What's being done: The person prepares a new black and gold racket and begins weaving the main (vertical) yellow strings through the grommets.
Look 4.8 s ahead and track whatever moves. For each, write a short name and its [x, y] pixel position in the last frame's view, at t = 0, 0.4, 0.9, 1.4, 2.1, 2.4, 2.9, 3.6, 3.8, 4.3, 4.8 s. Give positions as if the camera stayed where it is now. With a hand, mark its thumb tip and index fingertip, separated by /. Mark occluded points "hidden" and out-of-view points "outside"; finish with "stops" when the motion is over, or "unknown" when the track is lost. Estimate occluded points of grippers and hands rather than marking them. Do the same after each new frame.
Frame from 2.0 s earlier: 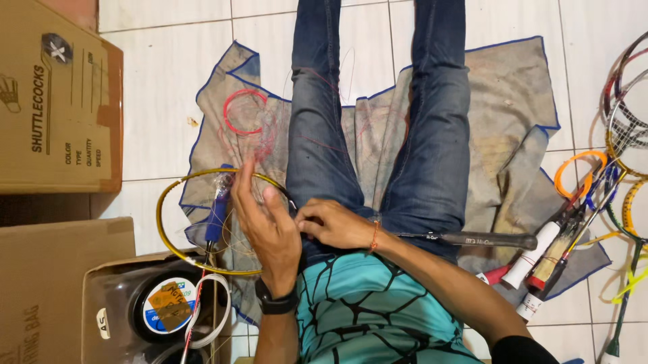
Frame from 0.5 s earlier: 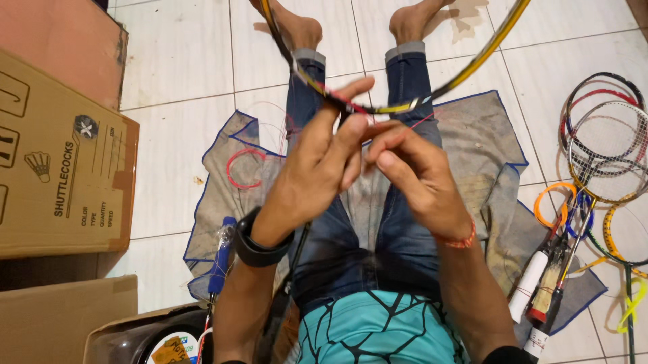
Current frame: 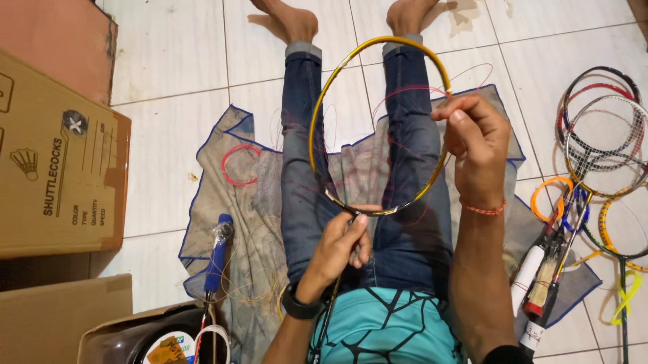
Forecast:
black and gold badminton racket: [358, 211] [283, 202] [301, 207] [321, 215] [343, 271] [344, 273] [345, 273] [346, 276] [350, 265] [349, 262] [346, 256]
long loose red racket string: [370, 142] [347, 146] [340, 154] [338, 159] [367, 147] [362, 148] [356, 152] [359, 152] [359, 152] [361, 151] [371, 151]
left hand: [362, 216]/[378, 209] [294, 203]/[311, 189] [307, 209]/[327, 197] [330, 218]/[347, 207] [351, 275]/[372, 276] [352, 275]/[374, 275] [353, 278]/[373, 275] [355, 276]/[375, 277] [357, 277]/[374, 274] [355, 275]/[369, 270] [306, 214]/[260, 174]
right hand: [454, 113]/[445, 115] [411, 142]/[406, 144] [398, 135]/[388, 138] [444, 121]/[439, 119] [465, 43]/[470, 36] [454, 45]/[450, 47] [446, 46]/[444, 54] [443, 57]/[440, 61] [440, 69]/[426, 73] [428, 104]/[420, 72] [439, 107]/[435, 77]

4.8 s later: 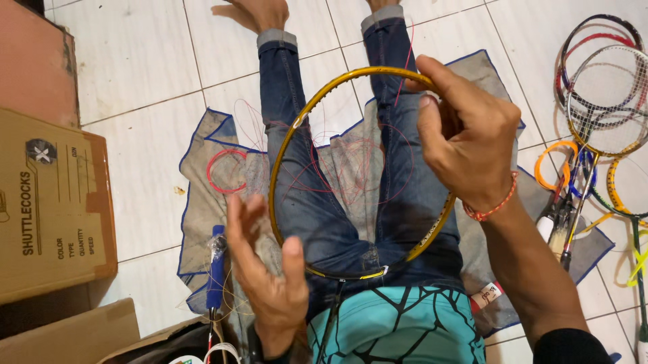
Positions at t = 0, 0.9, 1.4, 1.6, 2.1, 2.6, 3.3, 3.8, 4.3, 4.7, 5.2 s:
black and gold badminton racket: [342, 279] [342, 291] [345, 290] [347, 293] [354, 293] [358, 271] [366, 244] [377, 268] [376, 267] [373, 267] [327, 244]
long loose red racket string: [354, 160] [374, 161] [377, 160] [380, 164] [383, 162] [368, 164] [365, 166] [353, 170] [356, 170] [353, 170] [329, 171]
left hand: [290, 240]/[231, 199] [358, 94]/[349, 94] [373, 95]/[349, 101] [385, 103]/[351, 108] [387, 99]/[356, 104] [308, 230]/[298, 182] [367, 255]/[373, 235] [376, 278]/[379, 264] [376, 277]/[379, 253] [375, 277]/[375, 255] [343, 258]/[341, 263]
right hand: [429, 94]/[420, 59] [422, 104]/[425, 68] [413, 105]/[418, 74] [409, 111]/[415, 81] [408, 107]/[407, 93] [416, 79]/[412, 59] [394, 220]/[387, 219] [390, 248]/[385, 242] [390, 247]/[385, 241] [383, 250]/[381, 244] [390, 240]/[374, 223]

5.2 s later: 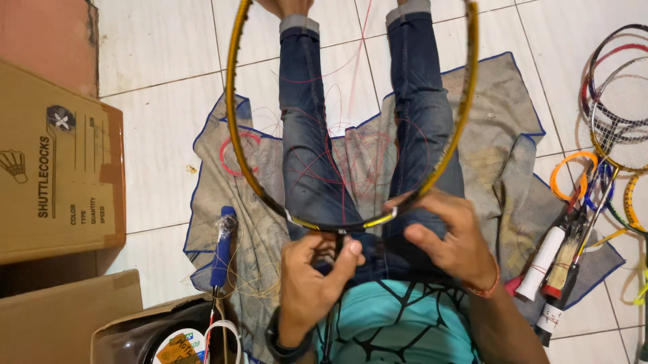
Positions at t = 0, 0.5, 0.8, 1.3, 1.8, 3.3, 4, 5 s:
black and gold badminton racket: [341, 230] [358, 216] [362, 213] [358, 215] [361, 217] [347, 287] [354, 291] [344, 284]
long loose red racket string: [349, 157] [364, 157] [369, 160] [364, 163] [366, 162] [405, 165] [401, 166] [392, 152]
left hand: [357, 245]/[353, 249] [382, 299]/[382, 234] [353, 217]/[374, 229] [346, 216]/[376, 213] [349, 217]/[377, 215] [351, 289]/[368, 285] [359, 297]/[372, 288] [348, 288]/[363, 278]
right hand: [407, 230]/[390, 213] [381, 261]/[378, 256] [378, 249]/[377, 249] [372, 255]/[372, 259] [375, 254]/[372, 258] [452, 136]/[448, 129] [454, 125]/[452, 121] [630, 143]/[630, 142]

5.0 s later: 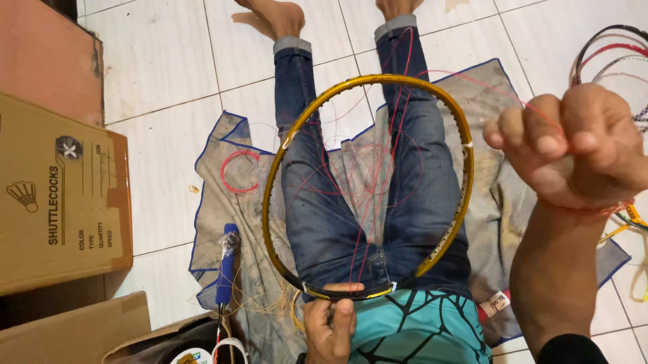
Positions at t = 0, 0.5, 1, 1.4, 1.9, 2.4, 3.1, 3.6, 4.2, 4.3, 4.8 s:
black and gold badminton racket: [342, 295] [345, 298] [347, 299] [350, 291] [339, 227] [350, 245] [347, 241] [312, 241] [283, 231] [167, 264] [178, 261]
long loose red racket string: [375, 167] [385, 168] [388, 166] [385, 166] [355, 157] [356, 163] [349, 159] [339, 172] [328, 185] [329, 187] [318, 206]
left hand: [346, 299]/[362, 289] [349, 304]/[365, 293] [349, 304]/[365, 293] [353, 294]/[366, 285] [350, 234]/[357, 222] [366, 248]/[368, 231] [364, 247]/[361, 256] [335, 245]/[350, 240] [306, 239]/[309, 227] [191, 262]/[199, 252] [210, 258]/[207, 252]
right hand: [588, 149]/[587, 148] [458, 58]/[478, 20] [455, 63]/[462, 35] [440, 87]/[441, 78] [422, 76]/[417, 77] [372, 217]/[372, 217] [375, 234]/[357, 226] [420, 246]/[423, 246] [394, 207]/[408, 225] [469, 134]/[472, 156] [397, 173]/[421, 194]

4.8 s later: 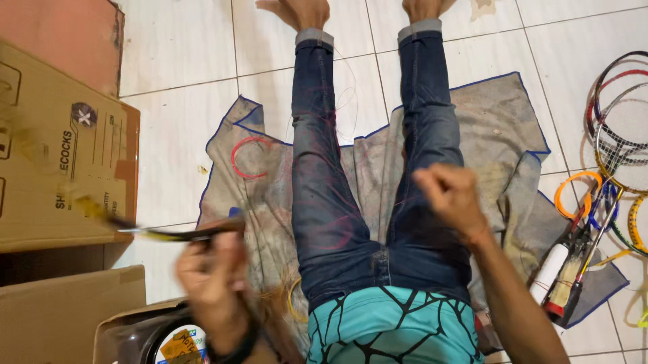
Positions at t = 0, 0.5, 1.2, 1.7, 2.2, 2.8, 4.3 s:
black and gold badminton racket: [197, 235] [190, 231] [219, 219] [269, 209] [318, 206] [331, 207] [337, 215]
long loose red racket string: [334, 197] [347, 187] [400, 192] [331, 191] [333, 167] [346, 171] [355, 168]
left hand: [229, 235]/[226, 230] [214, 229]/[224, 220] [240, 218]/[235, 246] [292, 213]/[297, 212] [337, 212]/[339, 206] [347, 211]/[345, 208] [356, 221]/[369, 209]
right hand: [418, 173]/[440, 195] [455, 156]/[461, 179] [450, 164]/[453, 166] [360, 202]/[379, 223] [362, 216]/[347, 225] [396, 218]/[378, 212] [371, 237]/[362, 242]

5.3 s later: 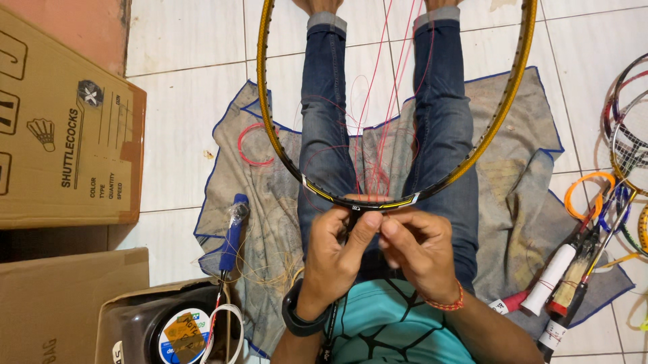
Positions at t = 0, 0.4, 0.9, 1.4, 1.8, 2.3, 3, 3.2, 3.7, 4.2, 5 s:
black and gold badminton racket: [356, 206] [372, 227] [367, 237] [366, 256] [365, 287] [367, 288] [370, 294] [363, 280] [361, 285] [364, 286] [374, 205]
long loose red racket string: [375, 160] [390, 169] [387, 180] [391, 188] [423, 190] [430, 192] [438, 200] [421, 192] [420, 191] [421, 191] [407, 158]
left hand: [376, 215]/[387, 201] [387, 235]/[380, 200] [392, 243]/[389, 248] [388, 263]/[396, 260] [389, 293]/[393, 293] [391, 295]/[392, 292] [391, 297]/[392, 295] [384, 287]/[387, 288] [385, 291]/[388, 289] [386, 290]/[393, 290] [392, 211]/[404, 209]
right hand: [388, 224]/[381, 229] [395, 220]/[392, 220] [408, 215]/[390, 204] [438, 188]/[430, 186] [484, 142]/[478, 138] [499, 134]/[498, 124] [578, 79]/[571, 66] outside [559, 49]/[585, 25] [543, 63]/[546, 32] [473, 155]/[447, 150]

